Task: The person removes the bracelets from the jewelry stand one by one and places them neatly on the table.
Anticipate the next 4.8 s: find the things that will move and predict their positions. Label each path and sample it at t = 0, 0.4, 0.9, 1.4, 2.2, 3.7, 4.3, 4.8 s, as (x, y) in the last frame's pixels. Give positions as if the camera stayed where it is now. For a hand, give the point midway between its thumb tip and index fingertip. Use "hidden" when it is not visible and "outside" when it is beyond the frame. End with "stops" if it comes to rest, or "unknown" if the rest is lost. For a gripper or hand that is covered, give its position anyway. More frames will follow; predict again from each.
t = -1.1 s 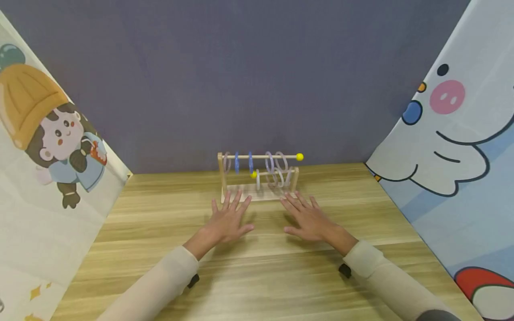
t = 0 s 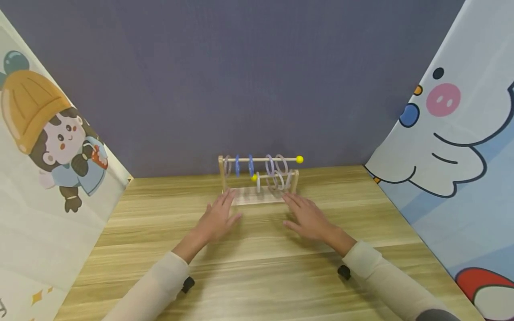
thin pale pink bracelet: (281, 166) (281, 166) (281, 166) (281, 166) (281, 164) (286, 161) (296, 161) (304, 161)
left hand: (240, 201) (226, 190) (215, 166) (220, 156) (224, 159) stops
right hand: (286, 210) (291, 190) (295, 171) (290, 168) (286, 169) (290, 166) (299, 166) (307, 165)

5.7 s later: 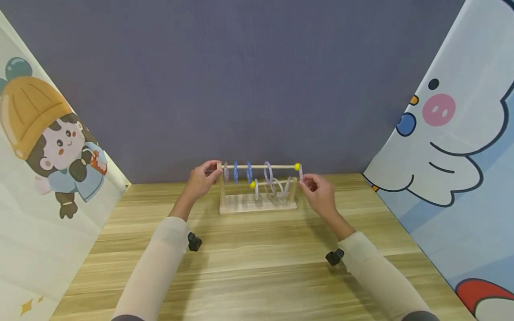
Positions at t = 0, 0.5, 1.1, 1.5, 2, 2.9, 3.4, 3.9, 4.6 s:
thin pale pink bracelet: (301, 174) (280, 190) (252, 213) (244, 224) (242, 231) stops
right hand: (304, 181) (285, 196) (256, 224) (247, 235) (245, 242) (244, 246) (244, 238) (247, 211) (269, 176)

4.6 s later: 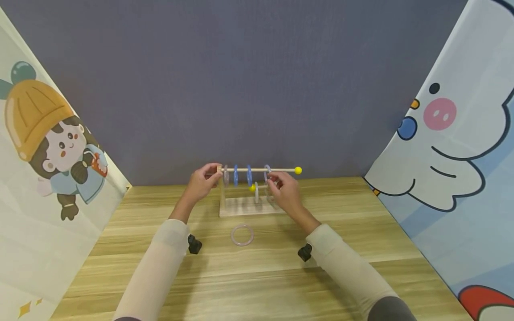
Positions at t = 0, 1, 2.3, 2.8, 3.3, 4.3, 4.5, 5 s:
lavender bracelet: (268, 176) (268, 175) (269, 171) (273, 171) (279, 171) (290, 171) (292, 170) (299, 170)
right hand: (269, 179) (271, 178) (271, 176) (274, 176) (281, 176) (292, 175) (294, 176) (301, 175)

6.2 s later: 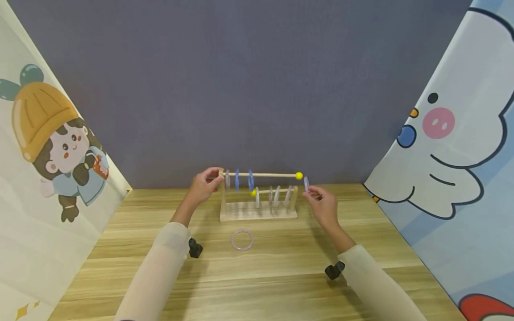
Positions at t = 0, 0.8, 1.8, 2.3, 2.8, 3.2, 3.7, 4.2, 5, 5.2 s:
lavender bracelet: (307, 185) (285, 209) (269, 231) (270, 235) stops
right hand: (308, 193) (287, 219) (270, 242) (270, 245) (270, 246) (272, 250) (272, 252) (271, 241) (269, 204) (267, 198)

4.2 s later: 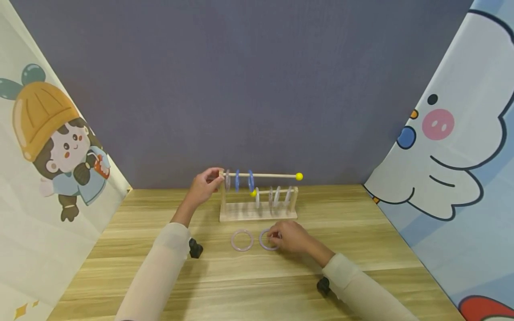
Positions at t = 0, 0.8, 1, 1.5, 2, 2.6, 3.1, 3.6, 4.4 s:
right hand: (271, 242) (269, 204) (267, 199) (262, 190) (256, 186) (251, 185) (251, 186) (251, 184) (257, 183)

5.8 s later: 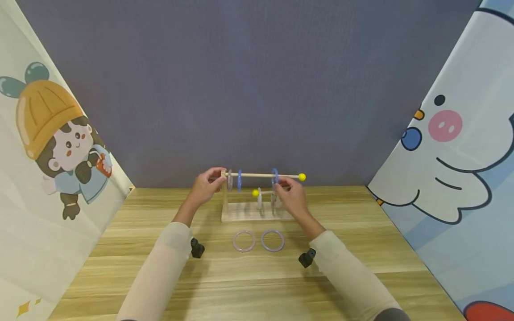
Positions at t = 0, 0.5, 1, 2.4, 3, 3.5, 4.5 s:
blue bracelet: (275, 177) (283, 177) (291, 177) (310, 180) (312, 190) (310, 204) (299, 232)
right hand: (278, 184) (285, 183) (293, 182) (312, 186) (314, 197) (309, 212) (298, 244)

